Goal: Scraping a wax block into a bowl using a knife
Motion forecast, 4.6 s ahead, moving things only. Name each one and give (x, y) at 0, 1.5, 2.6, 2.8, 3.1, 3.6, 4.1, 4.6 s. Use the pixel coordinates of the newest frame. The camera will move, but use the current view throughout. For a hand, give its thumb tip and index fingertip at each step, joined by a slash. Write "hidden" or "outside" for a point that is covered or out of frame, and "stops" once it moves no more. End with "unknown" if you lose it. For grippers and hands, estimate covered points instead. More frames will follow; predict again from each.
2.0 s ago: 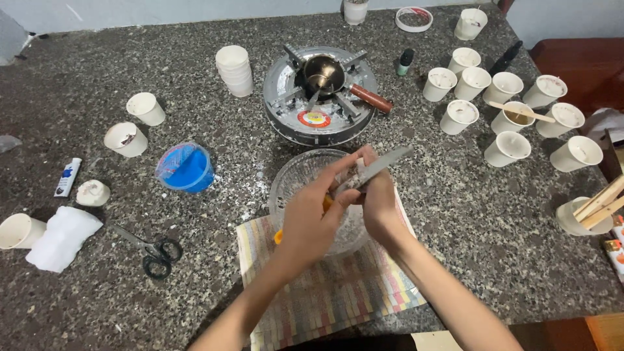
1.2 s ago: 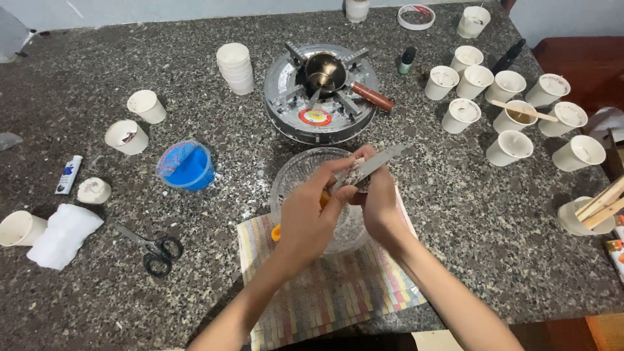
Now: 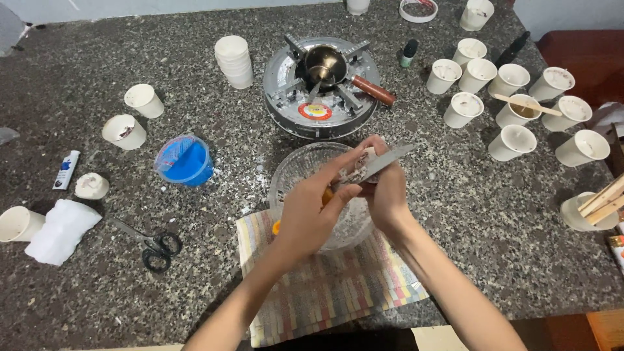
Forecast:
left hand: (355, 187)/(359, 152) (361, 192)/(360, 150) (358, 185)/(353, 163) (355, 183)/(351, 161) (360, 185)/(354, 163) (362, 188)/(359, 145) (353, 182)/(358, 151) (352, 179)/(349, 162)
right hand: (373, 137)/(355, 152) (369, 137)/(350, 148) (359, 143)/(353, 163) (359, 142)/(352, 164) (361, 146)/(352, 166) (361, 133)/(354, 160) (367, 138)/(355, 161) (354, 148)/(353, 167)

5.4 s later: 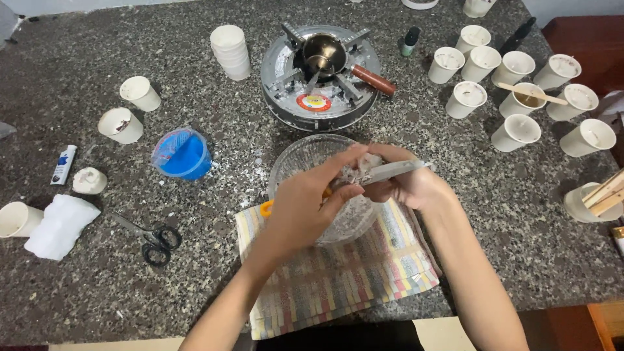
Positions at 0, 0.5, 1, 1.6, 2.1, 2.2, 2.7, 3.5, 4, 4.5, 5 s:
knife with orange handle: (346, 183) (347, 184) (345, 182) (342, 174) (326, 165) (323, 162) (322, 164) (316, 172) (315, 175) (312, 169) (329, 172)
white speckled wax block: (369, 167) (370, 172) (369, 172) (368, 179) (353, 155) (352, 150) (347, 145) (342, 148) (337, 149) (336, 156) (350, 149)
left hand: (360, 190)/(361, 151) (362, 191)/(360, 168) (363, 184)/(362, 162) (352, 180)/(348, 170) (336, 162)/(336, 129) (336, 159)/(334, 126) (307, 148)/(327, 132) (313, 146)/(298, 193) (317, 148)/(328, 152) (321, 158)/(320, 133) (339, 173)/(333, 133)
right hand: (369, 144)/(370, 167) (371, 153)/(375, 173) (371, 151)/(376, 171) (357, 156)/(356, 183) (362, 141)/(360, 168) (362, 129)/(354, 158) (361, 122)/(337, 131) (344, 161)/(343, 136) (348, 131)/(324, 138) (337, 168)/(327, 137) (353, 175)/(340, 129)

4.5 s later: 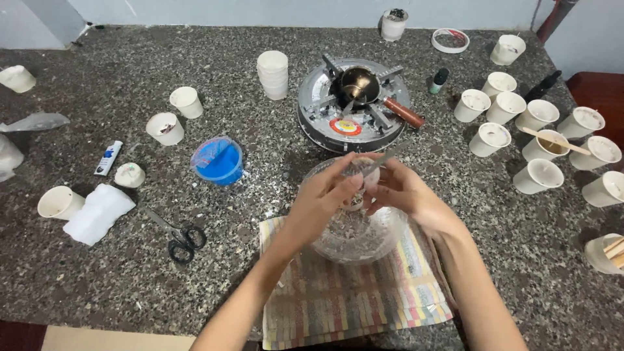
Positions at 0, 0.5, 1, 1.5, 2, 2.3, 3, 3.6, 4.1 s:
knife with orange handle: (343, 186) (358, 191) (358, 191) (356, 184) (358, 188) (361, 190) (353, 179) (363, 188) (363, 186)
white speckled wax block: (366, 177) (378, 172) (380, 171) (375, 172) (376, 171) (379, 173) (374, 180) (379, 170) (377, 171)
left hand: (355, 177)/(353, 154) (369, 193)/(366, 155) (369, 193)/(367, 158) (366, 187)/(367, 151) (369, 195)/(371, 153) (372, 198)/(374, 156) (361, 180)/(367, 160) (375, 191)/(375, 156) (375, 190)/(374, 158)
right hand: (367, 189)/(358, 159) (379, 197)/(370, 153) (376, 195)/(376, 155) (365, 195)/(363, 158) (366, 193)/(367, 157) (367, 193)/(369, 165) (355, 192)/(371, 173) (363, 183)/(376, 160) (357, 183)/(371, 162)

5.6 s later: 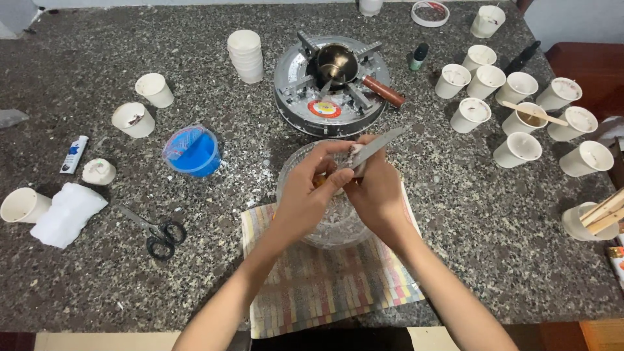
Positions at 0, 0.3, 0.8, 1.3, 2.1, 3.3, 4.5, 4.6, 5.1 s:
knife with orange handle: (341, 168) (341, 166) (339, 158) (345, 175) (343, 179) (333, 160) (349, 179) (350, 180) (355, 185)
white speckled wax block: (357, 160) (354, 161) (350, 166) (361, 155) (363, 156) (356, 155) (368, 151) stops
left hand: (350, 169)/(352, 142) (350, 166)/(354, 146) (347, 158)/(347, 149) (355, 176)/(355, 140) (355, 181)/(355, 138) (345, 160)/(348, 130) (362, 183)/(359, 137) (362, 184)/(359, 139) (367, 190)/(362, 140)
right hand: (345, 174)/(357, 147) (343, 175)/(357, 150) (334, 178)/(354, 156) (343, 166)/(355, 141) (351, 173)/(354, 142) (342, 173)/(355, 150) (357, 153)/(363, 140) (358, 148)/(361, 145) (361, 156)/(364, 146)

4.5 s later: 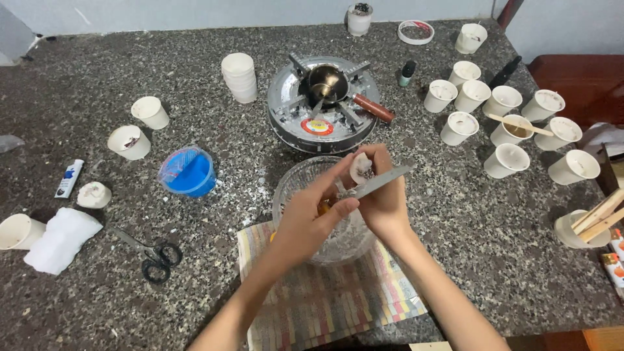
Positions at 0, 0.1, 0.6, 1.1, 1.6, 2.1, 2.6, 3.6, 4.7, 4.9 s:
white speckled wax block: (361, 169) (363, 170) (363, 172) (365, 174) (362, 175) (358, 178) (360, 176) (353, 179) stops
left hand: (355, 201)/(350, 157) (355, 203)/(351, 158) (360, 209)/(353, 159) (363, 210)/(355, 160) (358, 205)/(355, 160) (357, 202)/(352, 165) (363, 208)/(357, 164) (357, 202)/(348, 175) (360, 210)/(351, 169) (359, 207)/(352, 170)
right hand: (350, 171)/(355, 158) (351, 166)/(353, 162) (354, 173)/(356, 164) (357, 168)/(359, 165) (349, 180)/(355, 166) (352, 174)/(354, 174) (348, 181)/(351, 167) (346, 197)/(344, 178) (342, 188)/(346, 175) (344, 195)/(347, 176)

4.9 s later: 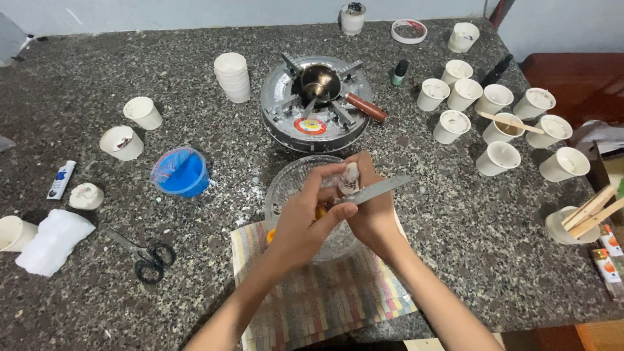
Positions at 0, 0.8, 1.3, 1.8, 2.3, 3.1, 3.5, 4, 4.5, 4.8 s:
white speckled wax block: (349, 179) (341, 181) (340, 181) (350, 178) (348, 179) (348, 180) (350, 185) (352, 191) (362, 191) (359, 192)
left hand: (354, 204)/(347, 167) (346, 197)/(337, 176) (348, 196)/(336, 177) (350, 202)/(343, 171) (350, 200)/(346, 166) (351, 200)/(346, 170) (349, 200)/(349, 169) (347, 199)/(345, 183) (353, 207)/(359, 180) (350, 207)/(353, 182)
right hand: (339, 193)/(342, 174) (335, 197)/(335, 177) (335, 196)/(332, 177) (342, 180)/(338, 175) (342, 193)/(338, 177) (343, 201)/(335, 186) (337, 209)/(323, 186) (331, 216)/(322, 191) (341, 217)/(332, 193) (341, 224)/(331, 199)

